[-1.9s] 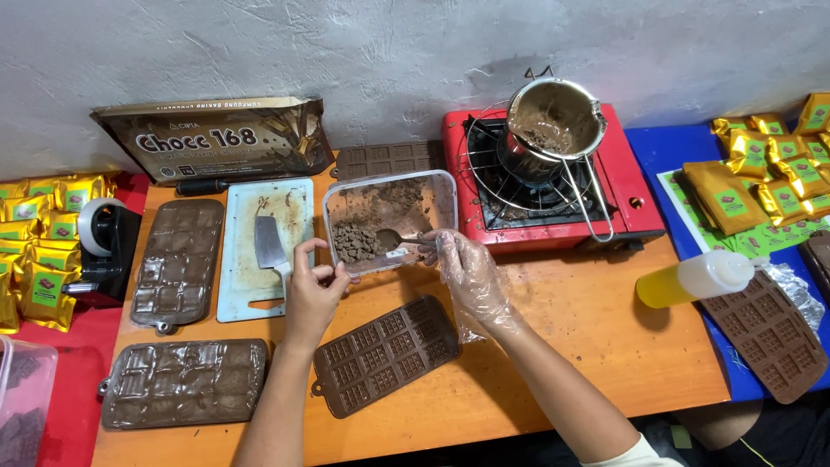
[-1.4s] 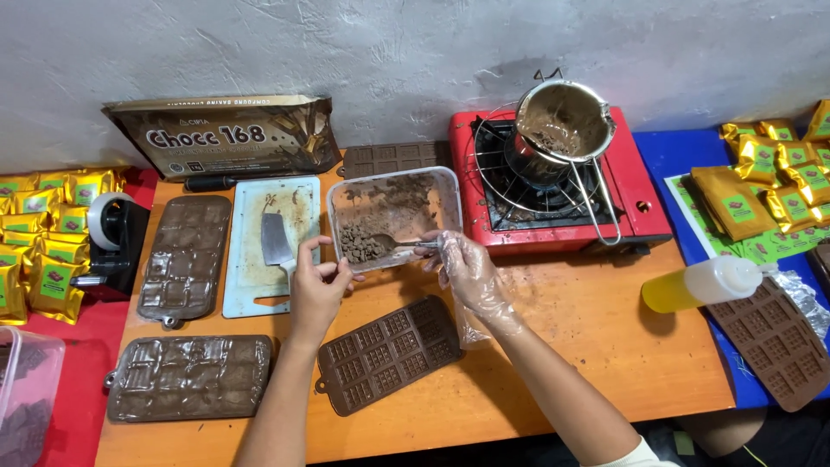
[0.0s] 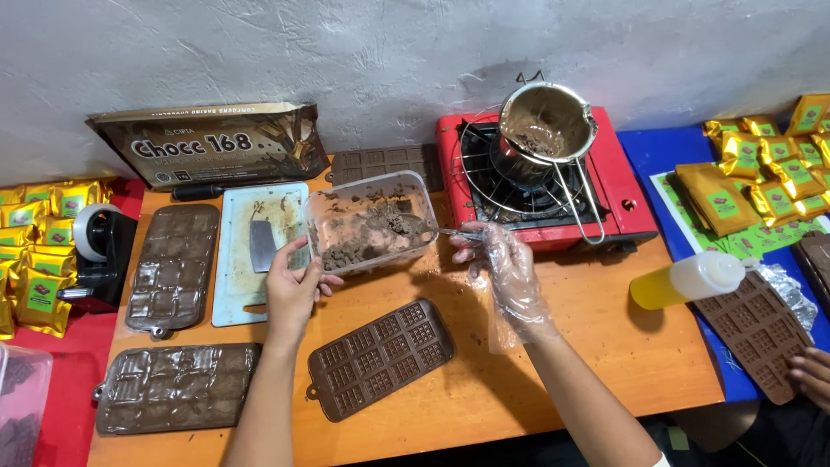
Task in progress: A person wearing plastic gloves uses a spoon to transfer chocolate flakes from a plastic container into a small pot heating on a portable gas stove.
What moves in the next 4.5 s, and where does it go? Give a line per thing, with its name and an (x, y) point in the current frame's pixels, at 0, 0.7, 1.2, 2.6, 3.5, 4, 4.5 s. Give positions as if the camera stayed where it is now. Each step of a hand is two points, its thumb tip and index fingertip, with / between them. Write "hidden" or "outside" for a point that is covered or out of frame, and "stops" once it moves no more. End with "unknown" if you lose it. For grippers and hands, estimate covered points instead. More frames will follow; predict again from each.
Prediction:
metal spoon: (441, 231) (526, 166) (598, 138) (414, 253) (387, 264) (389, 256) (379, 256)
right hand: (491, 225)/(466, 223) (604, 180)/(570, 171) (639, 169)/(618, 156) (437, 269)/(425, 258) (408, 286)/(404, 275) (409, 265)/(403, 264) (402, 262)/(402, 265)

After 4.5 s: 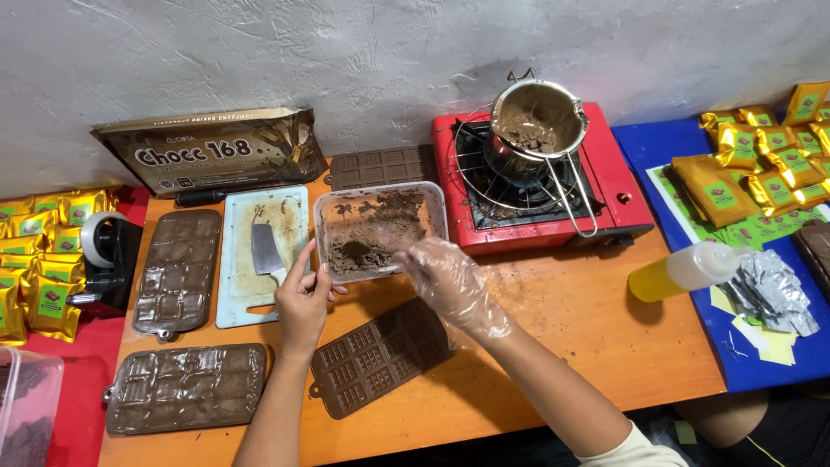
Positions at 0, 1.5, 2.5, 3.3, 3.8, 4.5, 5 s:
metal spoon: (376, 253) (411, 248) (580, 150) (593, 142) (582, 152) (578, 116) (583, 134)
right hand: (398, 258)/(399, 260) (450, 237)/(432, 237) (649, 152)/(619, 147) (622, 168)/(615, 159) (611, 179)/(604, 169) (596, 126)/(592, 122) (599, 159)/(601, 145)

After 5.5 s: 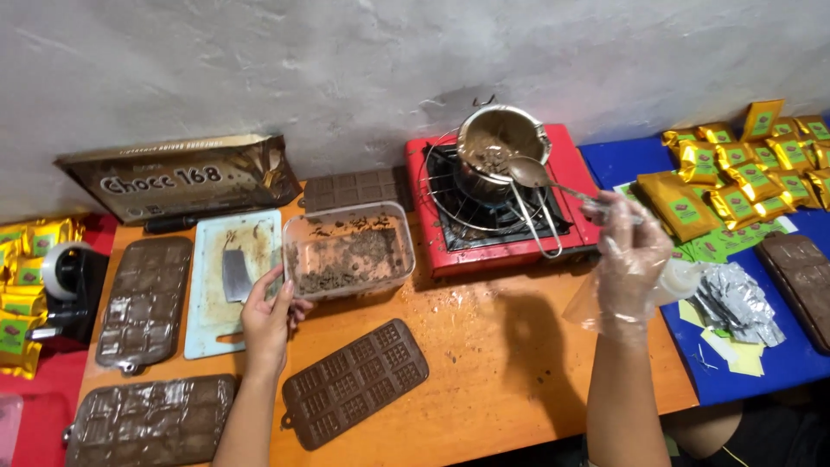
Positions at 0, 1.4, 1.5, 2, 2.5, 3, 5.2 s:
metal spoon: (558, 185) (376, 257) stops
squeeze bottle of yellow oil: (668, 282) (668, 282) (668, 282) (648, 289) (618, 291) (609, 292) (632, 137)
right hand: (614, 204)/(598, 200) (462, 333)/(455, 327) (535, 328)/(529, 333) (646, 286)/(697, 286) (620, 274)/(661, 263) (604, 272)/(655, 267) (604, 95)/(575, 75)

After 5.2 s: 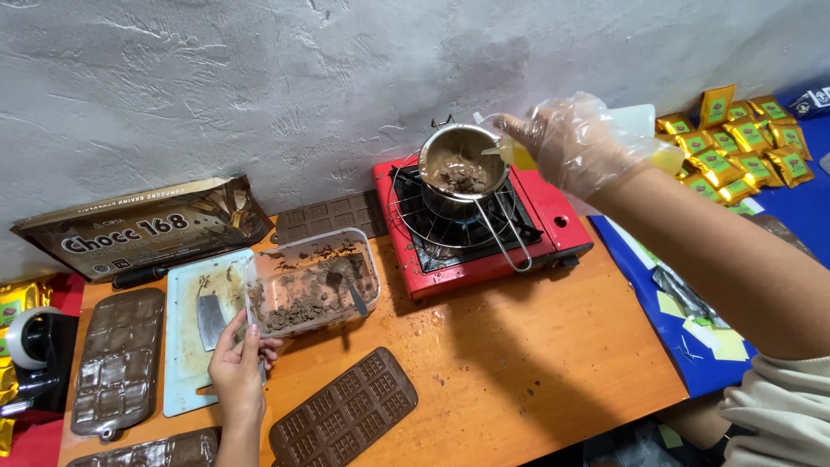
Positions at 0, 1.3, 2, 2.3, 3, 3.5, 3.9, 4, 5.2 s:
squeeze bottle of yellow oil: (590, 140) (573, 126) (568, 126) (574, 127) (581, 133) (582, 255) (566, 274) (566, 274) (648, 292)
right hand: (554, 105)/(524, 89) (555, 143)/(501, 133) (537, 130)/(481, 113) (531, 130)/(486, 105) (544, 168)/(507, 95) (556, 251)/(649, 183) (546, 270)/(607, 224) (545, 271)/(607, 224) (629, 286)/(709, 270)

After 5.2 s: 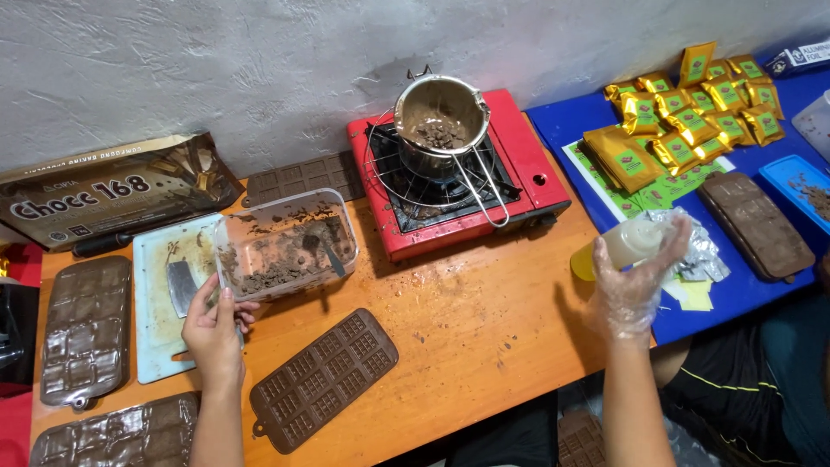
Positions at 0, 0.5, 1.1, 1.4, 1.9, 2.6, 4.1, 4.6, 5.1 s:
right hand: (602, 242)/(678, 221) (539, 228)/(551, 220) (546, 226)/(551, 221) (547, 224)/(553, 220) (547, 224)/(550, 220) (537, 231)/(546, 218) (328, 283)/(325, 262) (542, 223)/(551, 224) (538, 222)/(545, 223)

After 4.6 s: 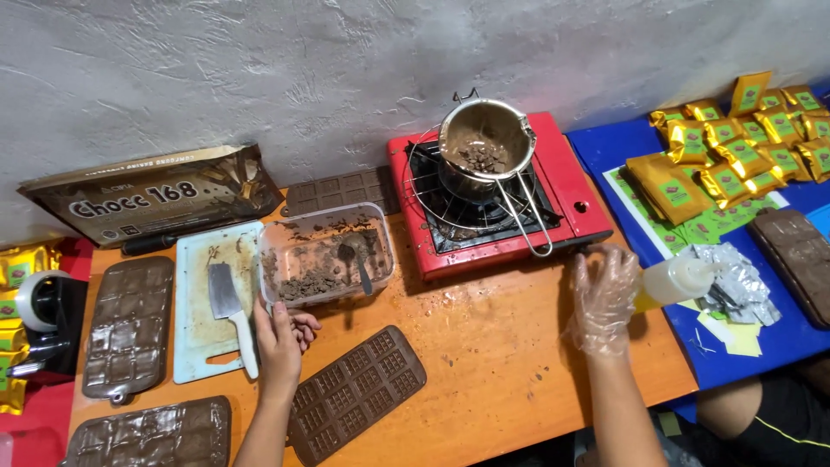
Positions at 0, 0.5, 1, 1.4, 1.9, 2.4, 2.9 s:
right hand: (583, 251)/(594, 253) (579, 249)/(587, 251) (581, 250)/(587, 250) (581, 249)/(587, 250) (582, 250)/(588, 251) (517, 285)/(524, 287) (364, 289)/(361, 286)

